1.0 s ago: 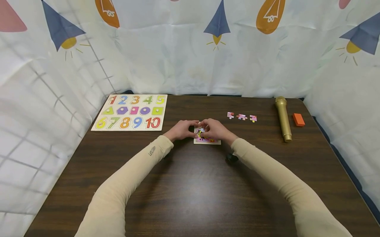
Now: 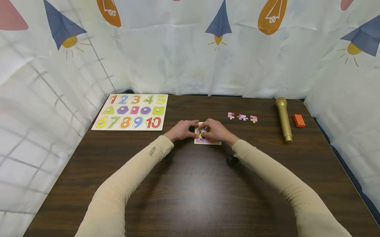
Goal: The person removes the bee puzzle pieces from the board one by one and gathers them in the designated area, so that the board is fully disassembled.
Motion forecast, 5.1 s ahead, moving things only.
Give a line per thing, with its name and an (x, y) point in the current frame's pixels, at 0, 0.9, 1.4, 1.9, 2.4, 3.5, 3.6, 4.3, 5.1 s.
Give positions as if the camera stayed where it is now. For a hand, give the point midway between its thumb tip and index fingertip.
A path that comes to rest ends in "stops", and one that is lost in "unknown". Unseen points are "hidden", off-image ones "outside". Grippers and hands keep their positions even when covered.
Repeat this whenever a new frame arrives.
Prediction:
pink puzzle piece with bee tail: (201, 131) (225, 123) (230, 125) stops
right hand: (195, 134) (220, 124) (228, 123) (228, 122) (226, 123) (226, 123) (226, 123) (204, 130) (200, 134)

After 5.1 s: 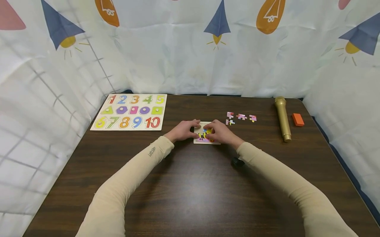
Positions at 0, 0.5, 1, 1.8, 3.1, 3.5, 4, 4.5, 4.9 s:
puzzle piece with blue wing and bee stripes: (205, 132) (206, 132) (206, 132) (206, 132) (207, 132) (207, 132) (208, 130) (232, 123) (241, 125)
right hand: (200, 133) (199, 133) (199, 133) (199, 134) (201, 132) (201, 132) (204, 129) (228, 124) (238, 125)

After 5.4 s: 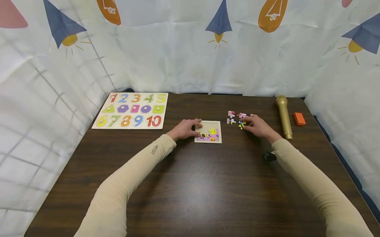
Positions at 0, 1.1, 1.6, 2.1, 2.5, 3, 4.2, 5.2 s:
right hand: (238, 124) (237, 124) (237, 124) (237, 124) (237, 121) (218, 127) (207, 133) (206, 133)

